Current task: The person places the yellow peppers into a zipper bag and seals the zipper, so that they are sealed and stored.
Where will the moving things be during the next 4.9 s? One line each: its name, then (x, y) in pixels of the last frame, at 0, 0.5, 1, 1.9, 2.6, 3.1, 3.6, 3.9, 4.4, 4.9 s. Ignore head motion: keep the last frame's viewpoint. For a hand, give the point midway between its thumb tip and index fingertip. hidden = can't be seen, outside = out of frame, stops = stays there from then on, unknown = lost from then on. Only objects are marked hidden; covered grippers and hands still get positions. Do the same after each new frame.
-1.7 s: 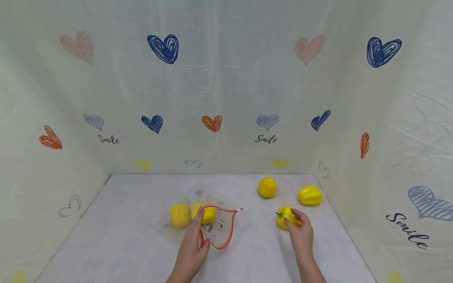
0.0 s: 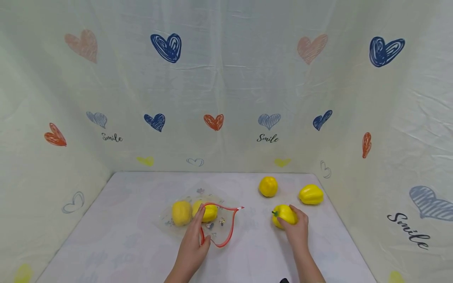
yellow bell pepper: (285, 216) (267, 220) (256, 221) (238, 224) (224, 225) (219, 224) (215, 223) (213, 223) stops
right hand: (285, 214) (267, 218) (255, 219) (240, 222) (226, 221) (220, 220) (214, 220) (212, 220) stops

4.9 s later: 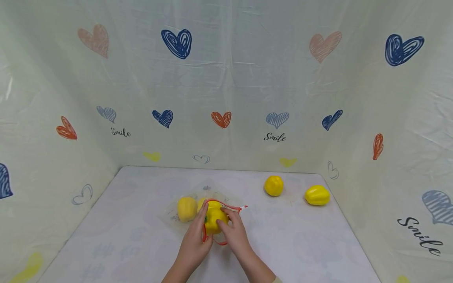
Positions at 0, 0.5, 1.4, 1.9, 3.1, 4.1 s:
yellow bell pepper: (216, 220) (215, 221) (211, 218) (206, 215) (201, 210) (202, 210)
right hand: (215, 217) (213, 221) (207, 222) (205, 218) (207, 212) (207, 214)

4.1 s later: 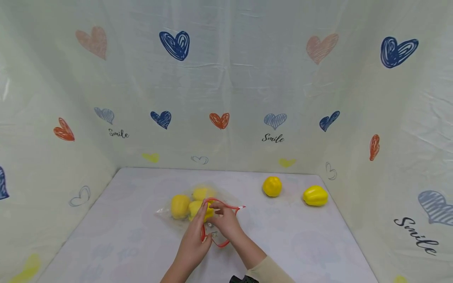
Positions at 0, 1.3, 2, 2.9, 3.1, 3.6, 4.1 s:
right hand: (205, 215) (247, 205) (265, 193) (271, 185) stops

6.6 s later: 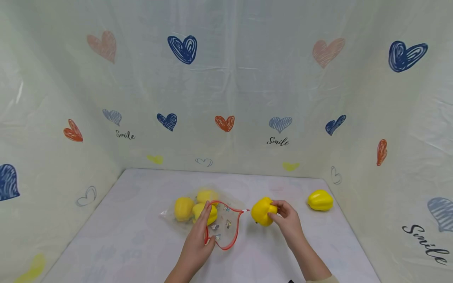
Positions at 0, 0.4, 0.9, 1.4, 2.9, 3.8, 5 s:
yellow bell pepper: (264, 211) (258, 217) (247, 223) (234, 224) (218, 222) stops
right hand: (269, 211) (263, 216) (251, 221) (237, 224) (217, 219) stops

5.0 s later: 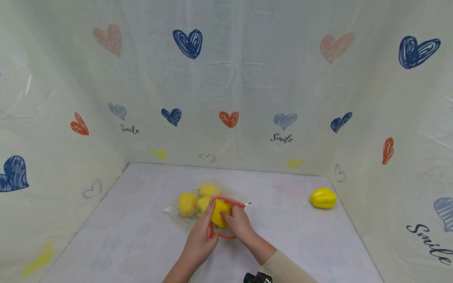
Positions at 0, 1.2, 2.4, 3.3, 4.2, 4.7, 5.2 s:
yellow bell pepper: (222, 214) (222, 210) (227, 211) (229, 221) stops
left hand: (214, 219) (213, 218) (219, 214) (223, 219) (222, 225) (222, 228) (221, 230)
right hand: (220, 211) (220, 214) (235, 216) (288, 203) (320, 197) (324, 198) (326, 200)

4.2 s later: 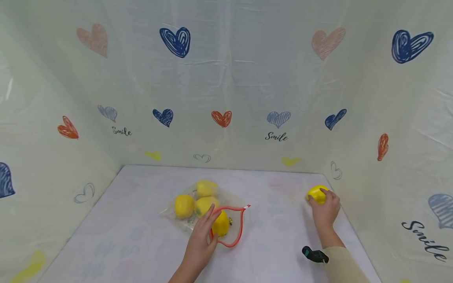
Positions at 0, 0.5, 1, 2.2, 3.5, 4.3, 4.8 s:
yellow bell pepper: (319, 195) (318, 195) (319, 194) (304, 196) (264, 213) (243, 236) (235, 232)
right hand: (316, 195) (320, 196) (322, 198) (306, 200) (267, 215) (245, 236) (236, 231)

